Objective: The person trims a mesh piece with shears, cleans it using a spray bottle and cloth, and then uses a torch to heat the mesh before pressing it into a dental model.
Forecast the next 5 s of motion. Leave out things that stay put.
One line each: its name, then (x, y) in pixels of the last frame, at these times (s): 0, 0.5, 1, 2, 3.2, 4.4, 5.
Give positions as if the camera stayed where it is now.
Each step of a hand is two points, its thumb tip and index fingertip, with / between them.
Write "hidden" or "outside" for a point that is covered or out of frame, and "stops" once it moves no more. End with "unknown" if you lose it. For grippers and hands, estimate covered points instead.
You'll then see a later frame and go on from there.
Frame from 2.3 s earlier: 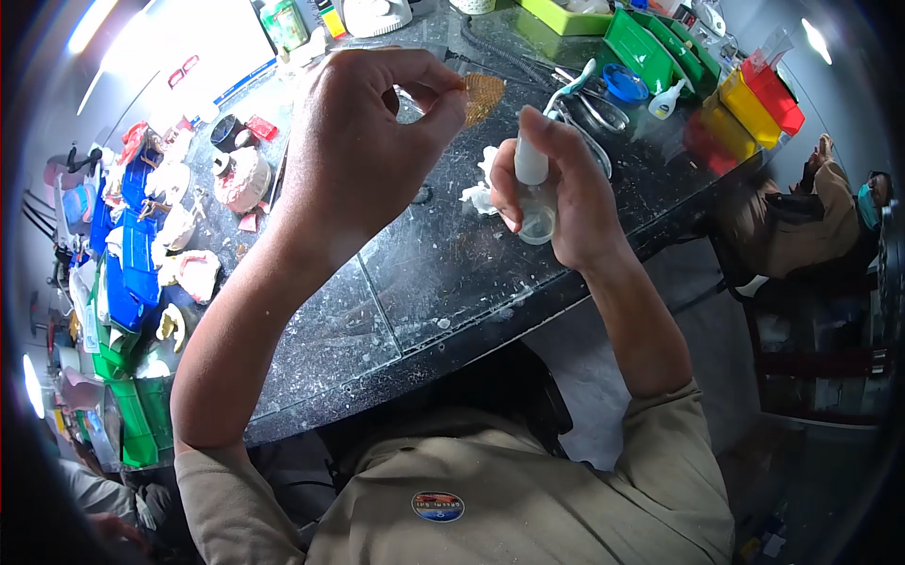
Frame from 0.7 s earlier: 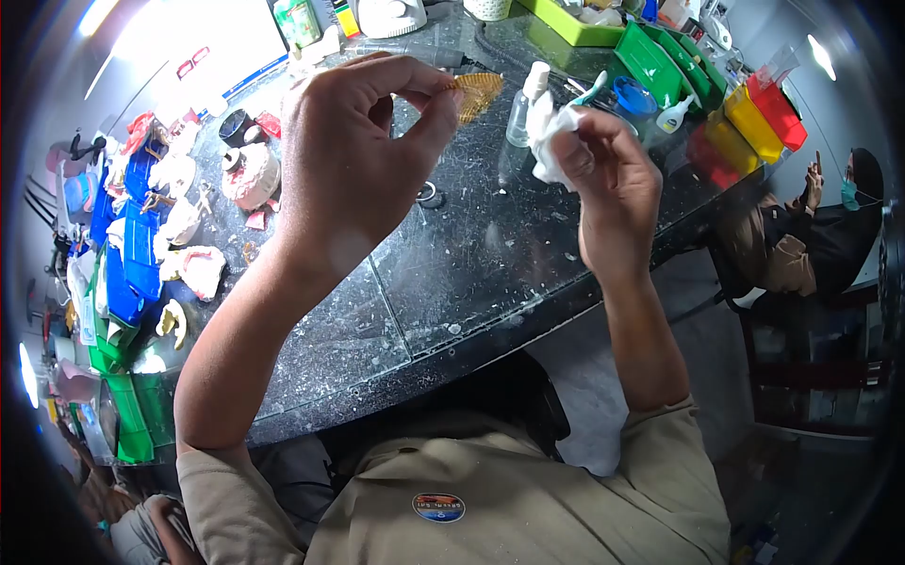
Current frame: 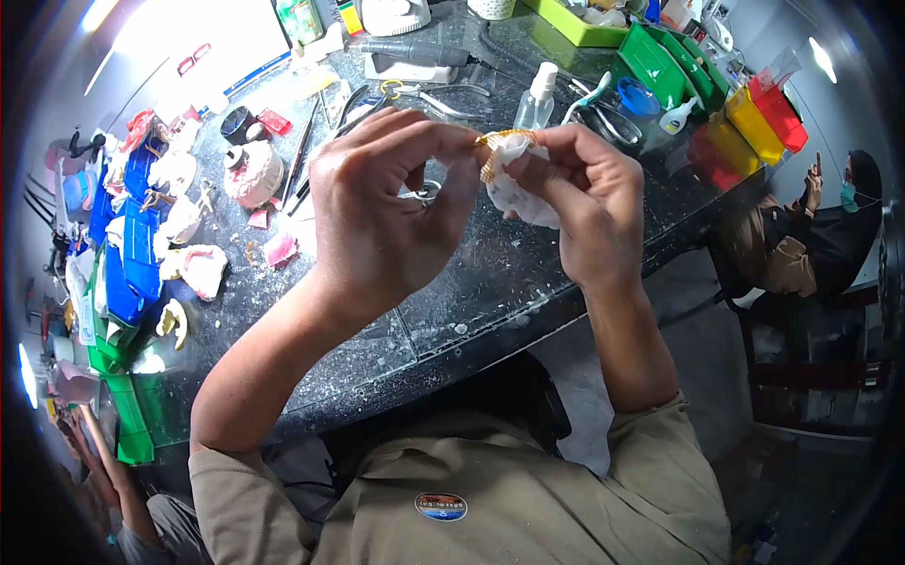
gold mesh piece: (498, 148) (422, 108) (399, 119) (436, 155) (436, 135) (414, 76) (467, 73)
clear spray bottle: (534, 103) (534, 103) (534, 103) (534, 103) (534, 103) (530, 106) (523, 136)
crumpled white tissue: (520, 184) (526, 158) (555, 148) (540, 126) (560, 63) (496, 186) (496, 186)
left hand: (480, 156)/(467, 143) (396, 122)/(390, 122) (378, 127)/(381, 123) (407, 159)/(410, 171) (417, 152)/(420, 138) (413, 89)/(406, 79) (467, 90)/(443, 83)
right hand: (516, 158)/(514, 147) (551, 147)/(539, 124) (547, 129)/(552, 116) (542, 104)/(546, 83) (560, 42)/(574, 35) (521, 92)/(537, 78) (532, 74)/(509, 151)

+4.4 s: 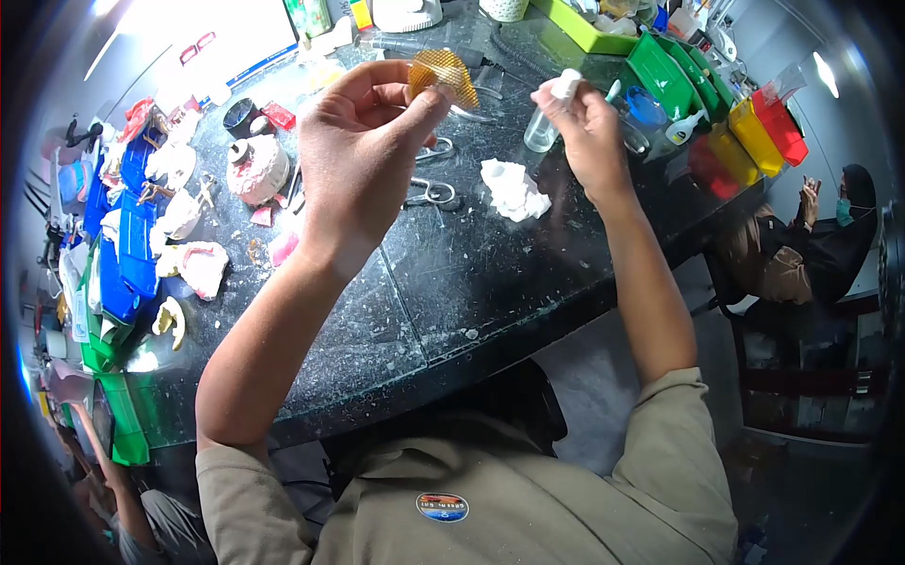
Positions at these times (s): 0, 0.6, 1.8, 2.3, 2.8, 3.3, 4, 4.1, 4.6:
gold mesh piece: (443, 78) (502, 80) (538, 79) (546, 78) (542, 71) (516, 78) (506, 87) (518, 89) (486, 108)
clear spray bottle: (549, 114) (555, 148) (577, 188) (575, 196) (583, 204) (670, 150) stops
crumpled white tissue: (515, 191) (515, 191) (515, 191) (515, 191) (515, 191) (515, 191) (542, 104) (538, 99) (551, 80)
left hand: (443, 92)/(432, 80) (501, 98)/(476, 89) (533, 95)/(508, 82) (534, 93)/(511, 74) (535, 84)/(507, 68) (508, 94)/(495, 81) (495, 108)/(485, 97) (497, 115)/(488, 103) (475, 123)/(472, 121)
right hand: (541, 99)/(554, 85) (567, 88)/(534, 161) (595, 100)/(562, 185) (598, 99)/(568, 198) (611, 130)/(568, 202) (667, 133)/(671, 125) (540, 124)/(542, 96) (518, 116)/(519, 97) (544, 108)/(532, 88)

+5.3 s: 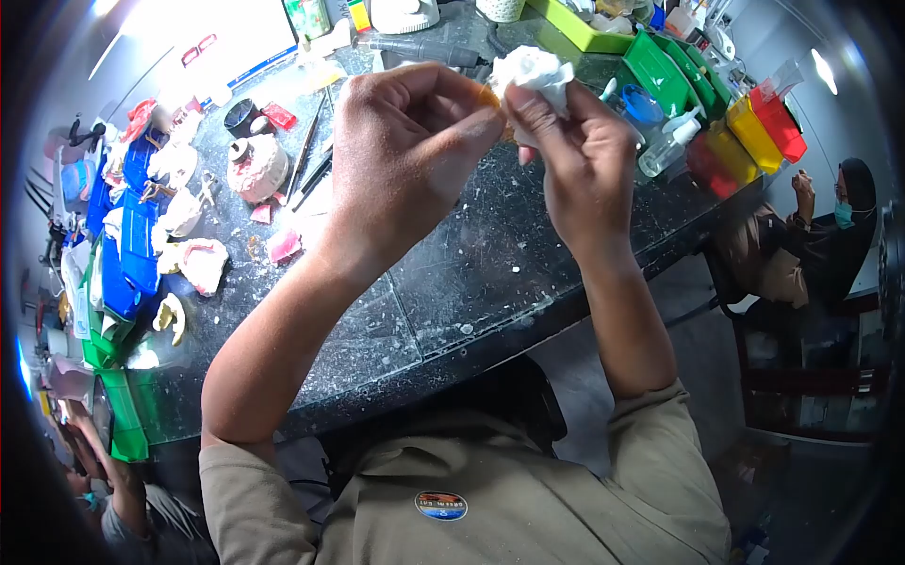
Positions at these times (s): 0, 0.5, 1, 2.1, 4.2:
gold mesh piece: (493, 107) (492, 77) (474, 120) (429, 170) hidden
crumpled white tissue: (532, 81) (537, 99) (582, 70) (529, 143) (529, 143)
left hand: (491, 112)/(486, 115) (483, 95)/(479, 97) (473, 116)/(481, 131) (417, 177)/(432, 188) unknown
right hand: (518, 95)/(505, 91) (508, 105)/(498, 108) (571, 89)/(581, 59) (459, 126)/(458, 113) unknown

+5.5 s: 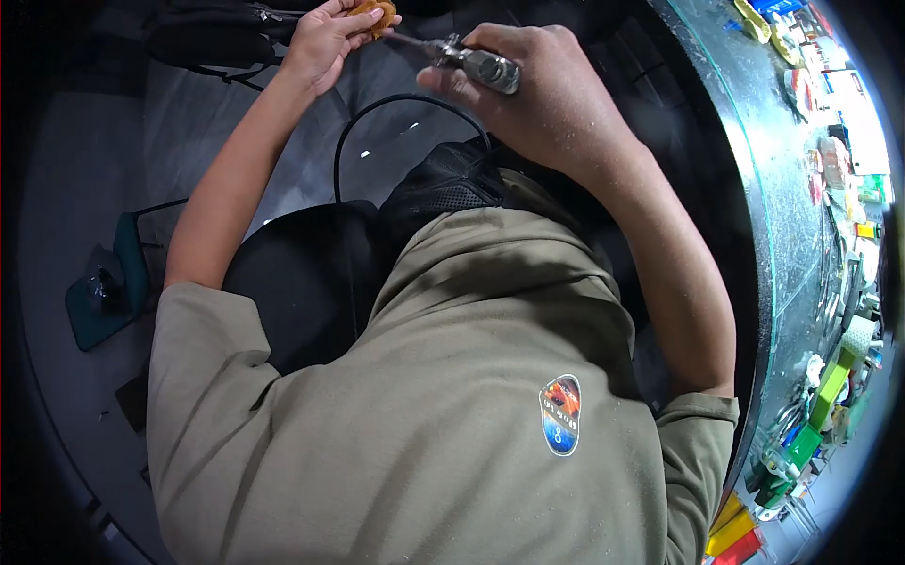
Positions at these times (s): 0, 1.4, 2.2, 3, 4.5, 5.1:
gold mesh piece: (375, 16) (360, 14) outside (850, 139) (850, 197) (855, 186)
metal torch gun with hose: (474, 62) (487, 29) outside hidden hidden hidden
dental model with pink gums and teeth: (800, 93) (800, 93) (800, 93) (800, 93) (826, 126) (840, 179)
left hand: (370, 13)/(374, 4) (354, 3)/outside outside (849, 135)/(854, 128) (814, 134)/(835, 111) (838, 202)/(844, 160)
right hand: (437, 83)/(469, 72) (427, 45)/(472, 44) outside (856, 164)/(852, 164) (853, 214)/(858, 214) (855, 209)/(866, 205)

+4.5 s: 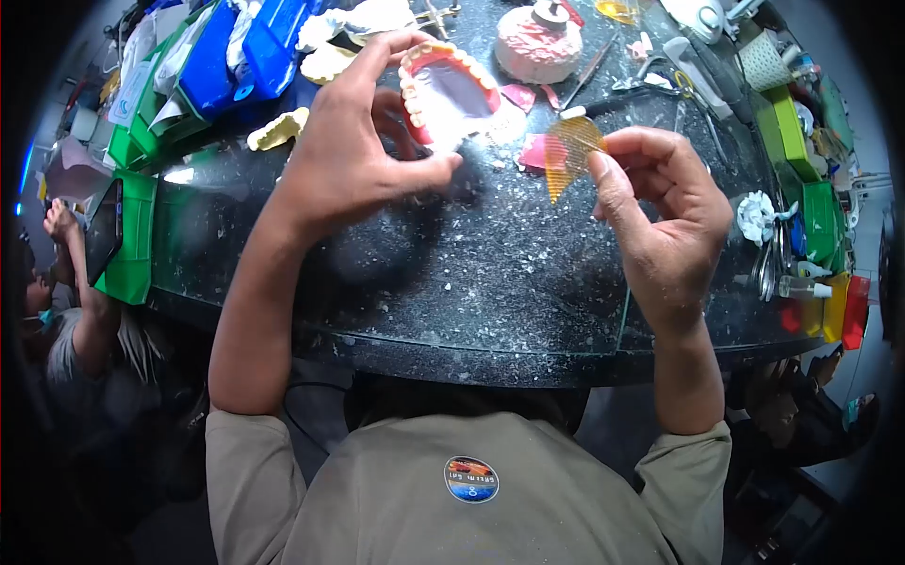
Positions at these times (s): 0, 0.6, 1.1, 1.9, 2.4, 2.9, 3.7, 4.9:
gold mesh piece: (571, 153) (552, 158) (547, 160) (539, 151) (513, 142) (503, 152) (515, 172) (503, 163)
dental model with pink gums and teeth: (450, 96) (531, 156) (531, 160) (524, 152) (506, 150) (497, 159) (513, 177) (503, 172)
left hand: (446, 163)/(433, 47) (545, 243)/(515, 95) (547, 247)/(518, 93) (543, 239)/(508, 87) (511, 162)/(486, 92) (504, 153)/(483, 97) (519, 190)/(511, 119) (500, 161)/(505, 145)
right hand: (600, 165)/(609, 146) (590, 175)/(600, 155) (581, 174)/(595, 154) (580, 174)/(587, 143) (565, 176)/(562, 151) (552, 178)/(562, 130) (543, 181)/(541, 142) (556, 184)/(551, 134)

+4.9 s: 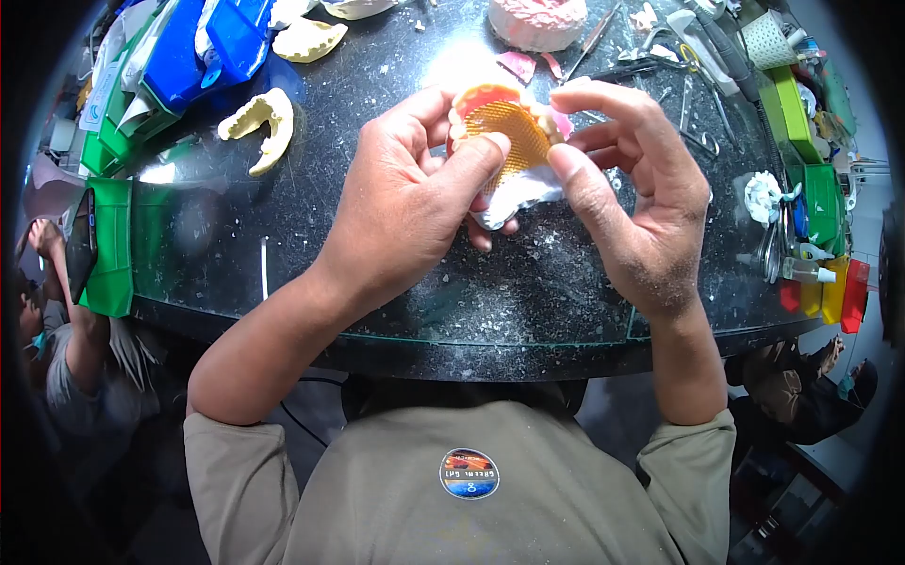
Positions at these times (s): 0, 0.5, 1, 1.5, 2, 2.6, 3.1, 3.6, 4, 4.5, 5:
gold mesh piece: (506, 138) (512, 131) (530, 159) (541, 152) (548, 160) (537, 147) (525, 141) (499, 136) (494, 133) (496, 138) (495, 128)
dental model with pink gums and teeth: (505, 148) (509, 135) (538, 133) (547, 128) (545, 135) (543, 132) (516, 139) (492, 140) (486, 140) (486, 144) (491, 131)
left hand: (503, 136)/(506, 118) (482, 156)/(507, 76) (552, 225)/(502, 58) (573, 227)/(501, 51) (571, 225)/(484, 43) (572, 227)/(518, 60) (510, 127)/(512, 82) (496, 127)/(496, 96) (489, 123)/(493, 97) (493, 128)/(497, 99) (497, 118)/(493, 84)
right hand: (569, 162)/(564, 105) (578, 161)/(597, 125) (614, 181)/(638, 160) (623, 180)/(646, 157) (616, 189)/(646, 169) (622, 176)/(636, 155) (587, 158)/(596, 146) (553, 156)/(564, 141) (554, 154)/(559, 138) (550, 162)/(563, 150) (549, 145)/(544, 112)

